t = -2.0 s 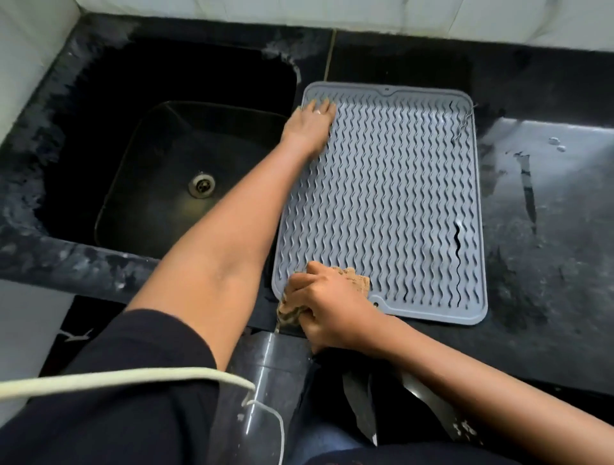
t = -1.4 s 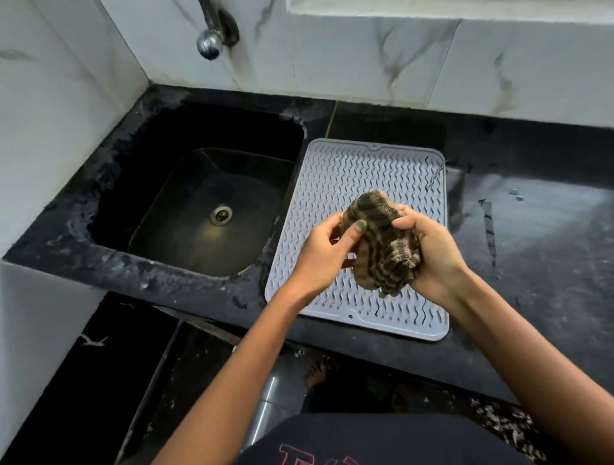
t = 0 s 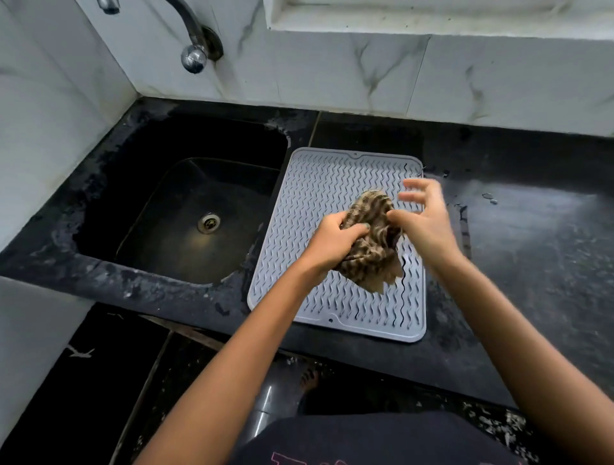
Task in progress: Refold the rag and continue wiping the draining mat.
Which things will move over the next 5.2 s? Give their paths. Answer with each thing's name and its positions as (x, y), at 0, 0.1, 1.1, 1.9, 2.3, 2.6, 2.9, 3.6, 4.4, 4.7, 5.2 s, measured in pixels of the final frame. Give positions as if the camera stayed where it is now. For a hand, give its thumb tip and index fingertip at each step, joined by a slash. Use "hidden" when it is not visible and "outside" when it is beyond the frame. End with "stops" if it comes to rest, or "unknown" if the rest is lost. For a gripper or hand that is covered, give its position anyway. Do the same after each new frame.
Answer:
brown checked rag: (372, 242) (364, 231) (315, 143) (383, 146) (371, 152) (432, 112) (389, 154) (460, 167) (422, 209) (436, 189) (459, 270)
left hand: (368, 223)/(371, 225) (360, 213)/(364, 218) (382, 192)/(361, 172) (382, 190)/(361, 165) (391, 192)/(380, 167) (391, 192)/(380, 167) (391, 193)/(380, 167) (424, 199)/(423, 175) (403, 182)/(409, 163) (405, 189)/(410, 168) (400, 200)/(406, 177)
right hand: (395, 211)/(399, 189) (394, 192)/(405, 179) (329, 148)/(310, 129) (390, 142)/(383, 141) (390, 155)/(385, 152) (408, 150)/(406, 148) (404, 158)/(396, 159) (455, 153)/(439, 144) (422, 209)/(427, 199) (425, 166)/(424, 155) (418, 252)/(425, 250)

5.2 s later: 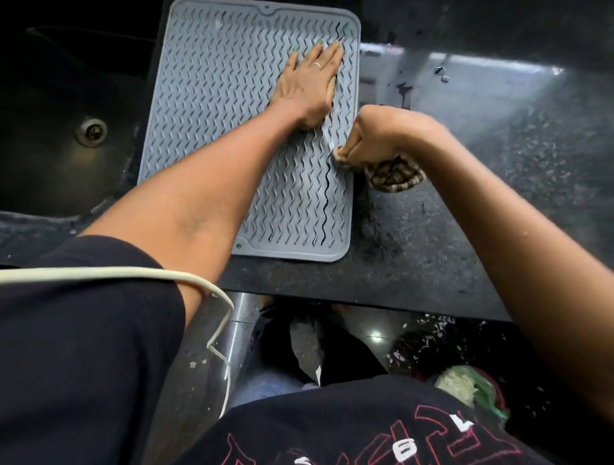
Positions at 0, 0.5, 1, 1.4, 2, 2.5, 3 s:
brown checked rag: (391, 173) (379, 186) (383, 222) (391, 272) (335, 279) (189, 228) (251, 253)
left hand: (330, 81)/(338, 45) (329, 113)/(338, 83) (337, 162)/(344, 110) (335, 138)/(338, 109) (277, 123)/(285, 96) (193, 169)/(193, 164) (203, 190)/(192, 173)
right hand: (344, 152)/(355, 150) (340, 151)/(347, 149) (337, 188)/(338, 184) (336, 258)/(327, 260) (293, 242)/(292, 238) (199, 231)/(160, 218) (267, 239)/(272, 251)

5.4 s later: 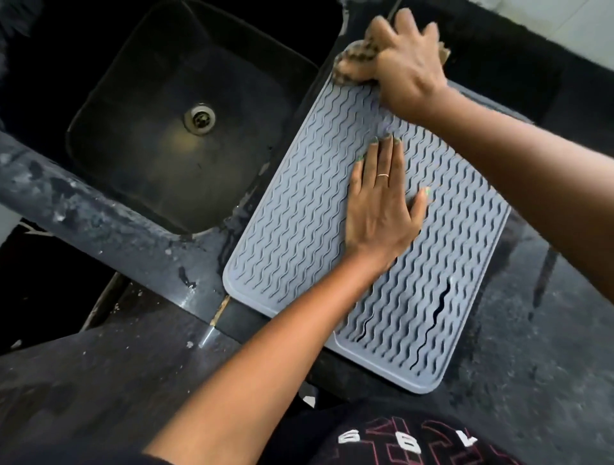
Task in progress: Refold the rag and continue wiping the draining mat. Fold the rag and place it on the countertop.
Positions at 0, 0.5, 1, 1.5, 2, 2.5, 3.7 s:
brown checked rag: (357, 59) (400, 68) (422, 233) (428, 261) (460, 263) (498, 201) (481, 463)
left hand: (418, 188)/(388, 142) (425, 181)/(397, 139) (407, 153)/(419, 154) (442, 190)/(466, 173) (504, 193)/(469, 152) (433, 180)/(383, 164) outside/(503, 415)
right hand: (358, 71)/(363, 57) (395, 44)/(375, 3) (423, 207)/(409, 150) (462, 236)/(475, 153) (506, 214)/(570, 191) outside outside/(533, 433)

